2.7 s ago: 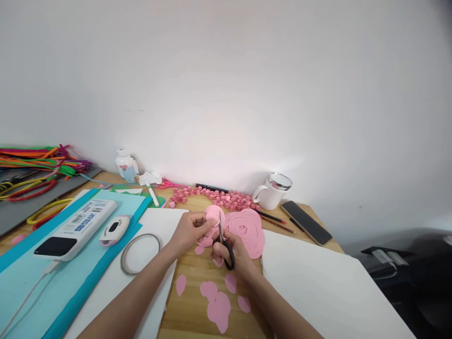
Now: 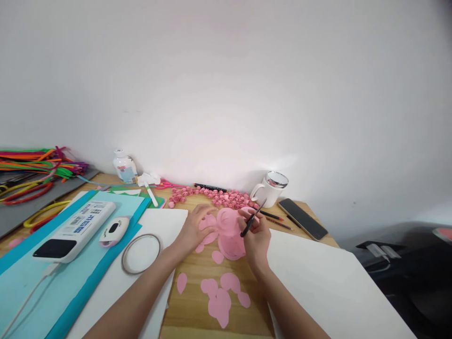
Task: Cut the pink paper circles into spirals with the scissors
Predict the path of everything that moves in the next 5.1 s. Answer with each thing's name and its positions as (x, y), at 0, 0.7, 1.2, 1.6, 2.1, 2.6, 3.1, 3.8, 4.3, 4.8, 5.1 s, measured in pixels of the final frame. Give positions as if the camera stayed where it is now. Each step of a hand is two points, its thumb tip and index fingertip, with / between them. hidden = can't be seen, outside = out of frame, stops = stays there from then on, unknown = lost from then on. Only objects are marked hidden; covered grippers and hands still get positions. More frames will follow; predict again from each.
black-handled scissors: (250, 221) (247, 220) (237, 226) (236, 226) (237, 226) (235, 227) (241, 223) (226, 236) (224, 240) (226, 238) (226, 237)
pink paper circle: (230, 232) (242, 225) stops
pink paper circle: (208, 228) (209, 229) (208, 227) (208, 228) (208, 226) (210, 222) (217, 213) (210, 209) (208, 211) stops
left hand: (214, 226)/(218, 214) (206, 236)/(207, 233) (204, 237)/(206, 237) (207, 235)/(204, 239) (208, 233)/(203, 239) (203, 215)/(206, 218) (220, 222)/(216, 234) (216, 220)/(210, 236) (216, 218)/(210, 234) (219, 223)/(210, 234) (219, 223)/(209, 233)
right hand: (239, 218)/(248, 212) (238, 215)/(241, 214) (233, 216)/(232, 219) (232, 216)/(231, 222) (233, 216)/(231, 219) (227, 222)/(228, 219) (227, 222)/(233, 214) (214, 242)/(218, 232) (209, 243)/(216, 243) (212, 239)/(219, 239) (214, 239)/(219, 241)

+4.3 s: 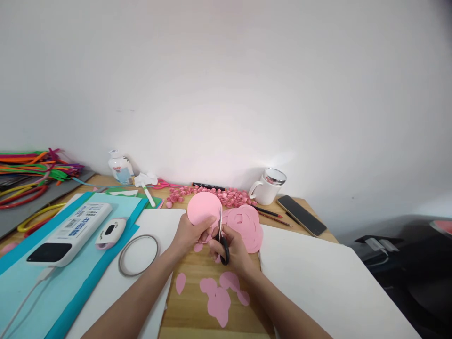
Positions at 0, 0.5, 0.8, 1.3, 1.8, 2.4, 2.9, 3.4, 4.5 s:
right hand: (207, 243)/(214, 242) (210, 239)/(217, 239) (211, 239)/(217, 240) (211, 240)/(217, 240) (211, 240)/(219, 237) (213, 237)/(219, 236) (211, 239)/(217, 237) (214, 235)/(217, 234) (211, 239)/(220, 236)

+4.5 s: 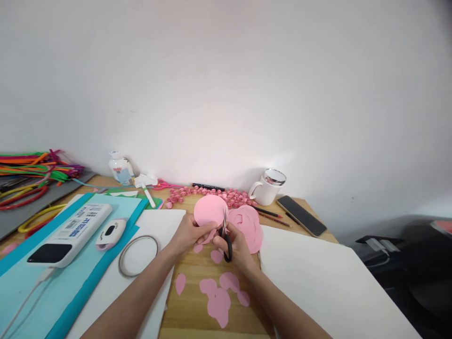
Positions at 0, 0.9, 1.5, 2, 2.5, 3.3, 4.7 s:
left hand: (217, 223)/(205, 239) (215, 221)/(204, 235) (216, 221)/(202, 233) (214, 215)/(206, 229) (216, 221)/(203, 235) (215, 218)/(203, 231) (215, 218)/(207, 231)
right hand: (211, 240)/(219, 237) (210, 239)/(216, 235) (213, 237)/(217, 231) (211, 238)/(216, 236) (211, 241)/(219, 224) (212, 236)/(217, 227) (210, 238)/(216, 227)

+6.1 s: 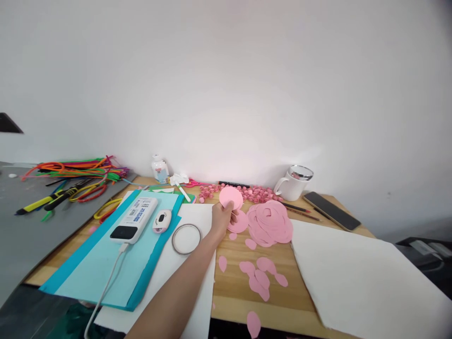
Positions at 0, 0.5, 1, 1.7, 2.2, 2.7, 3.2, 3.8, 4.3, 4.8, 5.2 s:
black-handled scissors: hidden hidden (299, 210) (262, 219) (263, 219) (262, 220) (262, 221) (259, 223) stops
pink paper circle: (231, 198) (232, 199) (241, 200) stops
left hand: (235, 203)/(235, 209) (237, 202)/(236, 210) (247, 204)/(245, 209) (248, 206)/(244, 220) (249, 209)/(242, 220) (248, 208)/(239, 218) (248, 204)/(240, 216) (250, 208)/(243, 220) stops

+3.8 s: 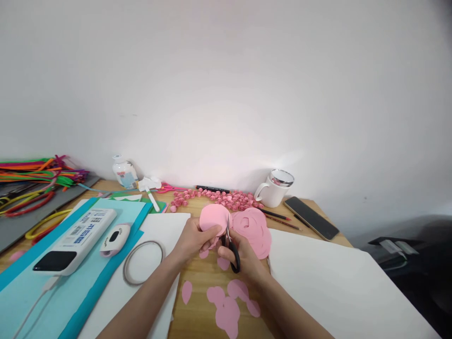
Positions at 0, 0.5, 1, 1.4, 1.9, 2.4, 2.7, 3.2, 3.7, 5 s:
right hand: (216, 248)/(219, 244) (219, 244)/(222, 246) (215, 247)/(221, 241) (216, 249)/(223, 237) (216, 243)/(221, 237) (216, 244)/(220, 239) (217, 247)/(224, 235) (219, 240)/(224, 234) (216, 242)/(221, 237) (221, 240)/(222, 235)

